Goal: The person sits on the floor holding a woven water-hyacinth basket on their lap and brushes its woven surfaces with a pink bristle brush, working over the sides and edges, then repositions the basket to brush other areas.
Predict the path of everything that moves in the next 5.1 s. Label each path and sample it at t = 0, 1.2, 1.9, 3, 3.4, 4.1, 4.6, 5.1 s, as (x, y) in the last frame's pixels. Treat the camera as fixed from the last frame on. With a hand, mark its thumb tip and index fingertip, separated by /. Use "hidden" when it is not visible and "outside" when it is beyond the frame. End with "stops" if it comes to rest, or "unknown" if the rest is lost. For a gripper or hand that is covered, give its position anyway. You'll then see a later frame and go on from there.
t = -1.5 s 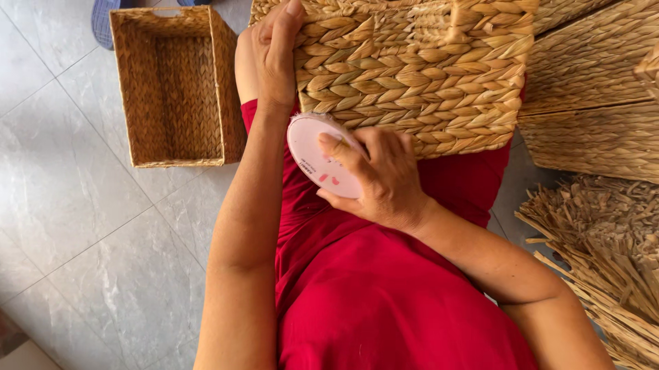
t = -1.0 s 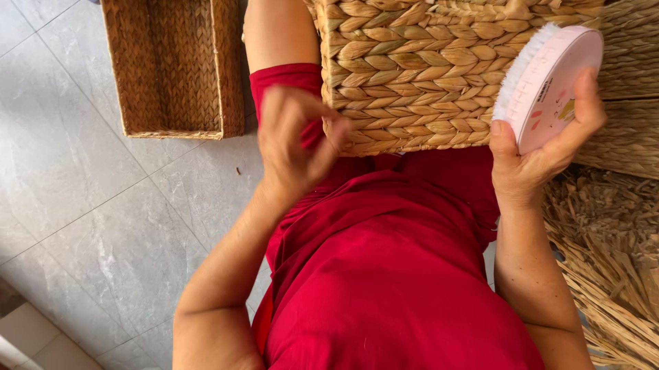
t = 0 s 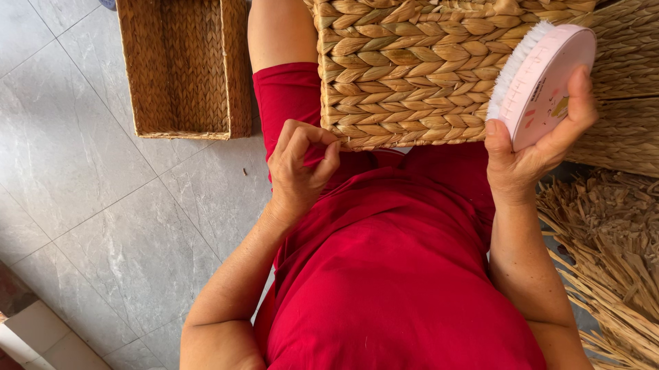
woven water-hyacinth basket: (432, 64) (441, 53) (420, 64) (430, 62) (429, 53) (437, 55) (438, 55) (435, 50)
pink oval bristle brush: (543, 87) (438, 75) (369, 61) (580, 39) (334, 77) (436, 66) (559, 60) (339, 117)
left hand: (336, 139)/(327, 138) outside outside/(309, 8) outside/(317, 16) outside/(311, 5) outside outside outside
right hand: (490, 130)/(577, 83) (412, 110)/(465, 54) (355, 93)/(406, 35) (513, 65)/(616, 23) (329, 115)/(359, 47) (399, 101)/(458, 43) (490, 90)/(581, 43) (340, 149)/(356, 92)

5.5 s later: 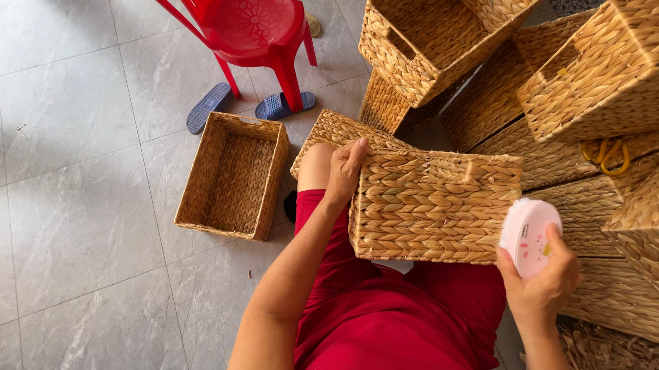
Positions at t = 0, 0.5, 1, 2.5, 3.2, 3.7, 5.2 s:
woven water-hyacinth basket: (435, 205) (430, 200) (432, 204) (423, 207) (414, 205) (416, 198) (423, 205)
pink oval bristle brush: (530, 237) (368, 240) (481, 237) (522, 230) (481, 228) (363, 241) (431, 233)
left hand: (363, 139)/(368, 157) (354, 133)/(358, 153) (359, 139)/(366, 157) (355, 139)/(362, 155) (347, 142)/(356, 156) (341, 139)/(349, 154) (347, 139)/(359, 154)
right hand: (488, 247)/(541, 230) (363, 268)/(381, 226) (449, 254)/(497, 229) (481, 240)/(536, 219) (458, 243)/(503, 219) (358, 266)/(378, 225) (405, 251)/(446, 220)

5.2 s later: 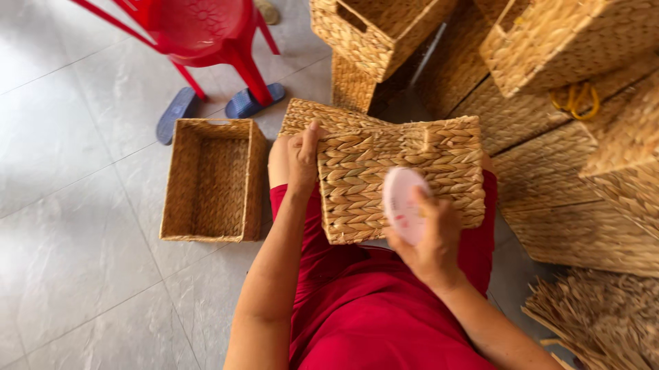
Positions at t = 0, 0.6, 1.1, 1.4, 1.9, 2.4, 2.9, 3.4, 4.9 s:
pink oval bristle brush: (407, 206) (496, 193) (356, 203) (487, 173) (481, 176) (478, 178) (476, 177) (410, 189) (378, 230)
left hand: (313, 124)/(328, 138) (318, 130)/(333, 144) (304, 130)/(318, 144) (325, 123)/(335, 136) (415, 135)/(407, 122) (406, 139)/(388, 138) (394, 125)/(385, 131) (409, 111)/(409, 117) (407, 128)/(416, 132)
right hand: (385, 227)/(418, 190) (462, 210)/(510, 185) (352, 223)/(372, 185) (454, 193)/(505, 167) (448, 196)/(503, 172) (444, 198)/(501, 173) (442, 199)/(498, 175) (386, 211)/(430, 177) (367, 256)/(395, 217)

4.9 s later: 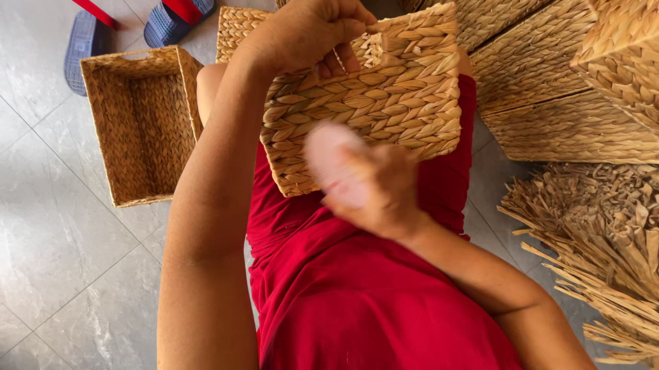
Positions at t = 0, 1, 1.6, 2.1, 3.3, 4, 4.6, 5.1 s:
woven water-hyacinth basket: (360, 101) (337, 121) (380, 80) (375, 108) (377, 95) (375, 99) (374, 97) (375, 89)
pink oval bristle brush: (339, 164) (493, 120) (587, 80) (532, 119) (283, 127) (319, 92) (536, 64) (283, 154)
left hand: (360, 23)/(374, 28) (440, 25)/(406, 35) (132, 8)/(188, 38) (229, 51)/(239, 73) (218, 36)/(231, 58) (219, 35)/(237, 59) (218, 37)/(239, 58) (214, 32)/(232, 52)
right hand: (332, 193)/(355, 148) (500, 134)/(502, 105) (608, 115)/(575, 70) (544, 139)/(554, 103) (294, 153)/(311, 96) (311, 120)/(341, 62) (495, 100)/(562, 54) (297, 178)/(305, 121)

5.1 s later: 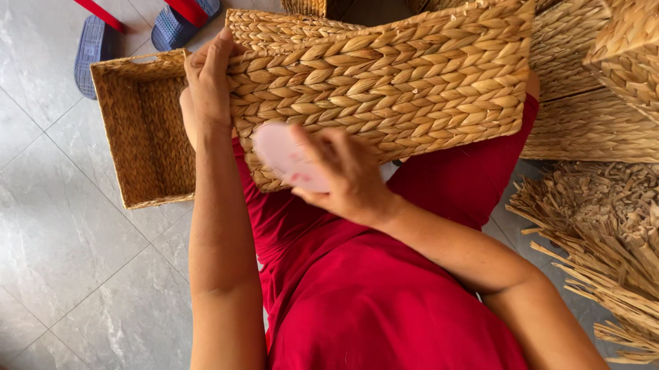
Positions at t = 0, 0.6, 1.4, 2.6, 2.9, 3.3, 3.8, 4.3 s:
pink oval bristle brush: (291, 158) (336, 142) (450, 108) (381, 62) (512, 40) (285, 122) (491, 84) (443, 111)
left hand: (222, 36)/(239, 56) (221, 29)/(243, 46) (213, 31)/(241, 47) (217, 33)/(248, 47) (220, 30)/(252, 46) (215, 34)/(243, 49) (217, 30)/(245, 43) (208, 28)/(238, 38)
right hand: (305, 181)/(314, 125) (329, 168)/(354, 111) (427, 134)/(484, 92) (373, 92)/(414, 37) (466, 79)/(536, 26) (294, 144)/(309, 83) (456, 112)/(519, 73) (421, 134)/(476, 89)

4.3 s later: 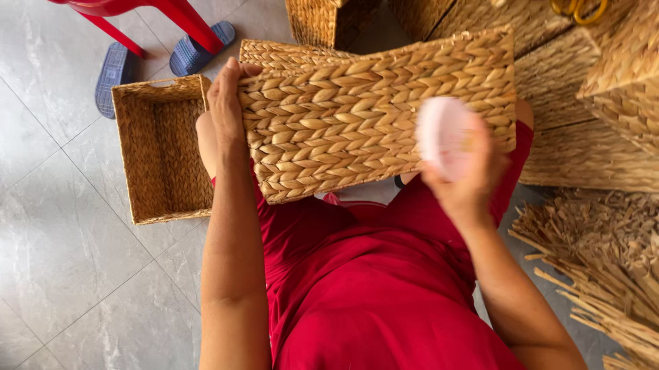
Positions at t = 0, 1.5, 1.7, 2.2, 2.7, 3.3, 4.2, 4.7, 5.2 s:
woven water-hyacinth basket: (379, 117) (404, 88) (410, 80) (400, 72) (401, 71) (406, 70) (408, 71) (392, 73) (393, 74)
pink oval bristle brush: (446, 139) (610, 8) (330, 51) (585, 30) (371, 31) (271, 45) (286, 107) (516, 84) (404, 121)
left hand: (228, 60)/(255, 69) outside outside outside outside outside outside stops
right hand: (425, 160)/(477, 120) (599, 13)/outside (335, 101)/(387, 30) (532, 62)/(617, 21) (364, 64)/(417, 8) (271, 86)/(311, 5) (295, 137)/(317, 72) (465, 111)/(542, 76) (395, 144)/(435, 105)

